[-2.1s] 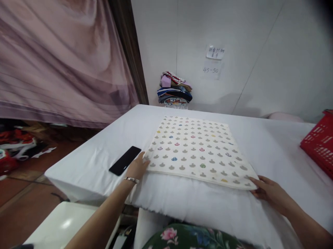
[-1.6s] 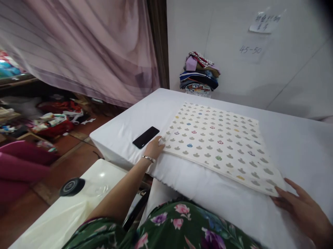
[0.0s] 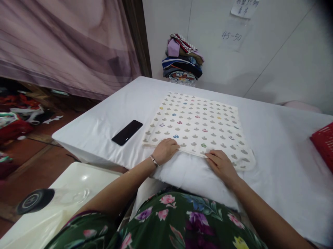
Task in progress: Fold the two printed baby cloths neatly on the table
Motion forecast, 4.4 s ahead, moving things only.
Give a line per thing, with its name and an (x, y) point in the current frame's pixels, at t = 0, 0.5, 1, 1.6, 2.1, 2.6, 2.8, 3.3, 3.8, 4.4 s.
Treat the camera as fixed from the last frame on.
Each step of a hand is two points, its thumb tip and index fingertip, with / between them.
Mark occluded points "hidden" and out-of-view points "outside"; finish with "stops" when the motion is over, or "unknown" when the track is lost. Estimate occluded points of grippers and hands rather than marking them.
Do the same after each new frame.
cream mushroom-print baby cloth: (200, 124) (200, 123) (200, 124) (200, 124) (200, 124) (200, 124) (200, 123) (195, 121) stops
left hand: (179, 149)/(180, 148) (180, 152)/(182, 150) (182, 150)/(182, 151) (183, 153)/(182, 152) (182, 148)/(182, 148) (182, 152)/(181, 150) (179, 151)/(182, 148) (177, 148)/(185, 145) (175, 146)/(184, 144) (170, 144)/(178, 144)
right hand: (209, 159)/(204, 155) (207, 160)/(203, 155) (206, 159)/(202, 156) (206, 158)/(203, 156) (208, 156)/(204, 153) (206, 159)/(202, 156) (207, 160)/(202, 155) (210, 158)/(203, 152) (235, 163)/(228, 155) (244, 168)/(233, 157)

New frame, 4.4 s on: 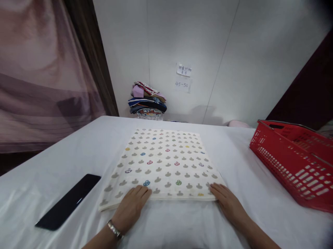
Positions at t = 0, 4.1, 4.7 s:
left hand: (142, 197)/(152, 193) (141, 188)/(143, 171) (141, 188)/(142, 171)

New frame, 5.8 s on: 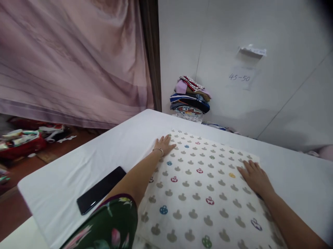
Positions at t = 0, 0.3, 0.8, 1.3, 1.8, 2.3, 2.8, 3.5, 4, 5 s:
left hand: (176, 145)/(172, 138) (176, 145)/(172, 138) (182, 138)/(176, 131) (172, 161)/(171, 149) (138, 203)/(144, 185) (157, 247)/(166, 226) outside outside outside outside
right hand: (242, 171)/(242, 163) (241, 171)/(241, 163) (237, 159)/(243, 154) (245, 191)/(247, 180) outside outside outside outside outside outside

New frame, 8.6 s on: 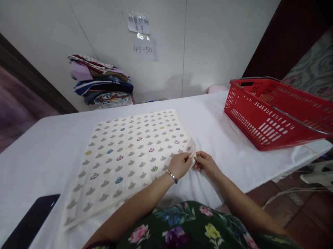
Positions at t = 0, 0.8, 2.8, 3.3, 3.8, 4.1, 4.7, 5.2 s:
cream mushroom-print baby cloth: (137, 146) (136, 147) (137, 154) (139, 154) (139, 152) (133, 154) (134, 153) (138, 153)
left hand: (190, 157)/(191, 161) (191, 163)/(193, 161) (89, 198)/(84, 194) (72, 203)/(63, 203) unknown

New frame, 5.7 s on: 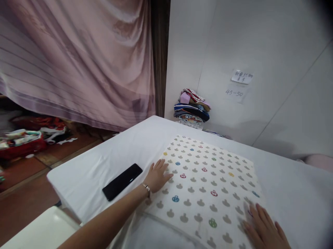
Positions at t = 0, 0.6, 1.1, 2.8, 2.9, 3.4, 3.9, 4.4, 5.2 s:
left hand: (172, 175)/(169, 165) (185, 145)/(180, 140) (188, 141)/(184, 135) (149, 213)/(151, 195) (146, 213)/(151, 197) (139, 207)/(146, 200) (136, 203)/(149, 196) (140, 205)/(151, 193) (145, 203)/(156, 193)
right hand: (250, 238)/(240, 218) (226, 168)/(230, 161) (232, 157)/(237, 154) outside outside outside outside outside outside

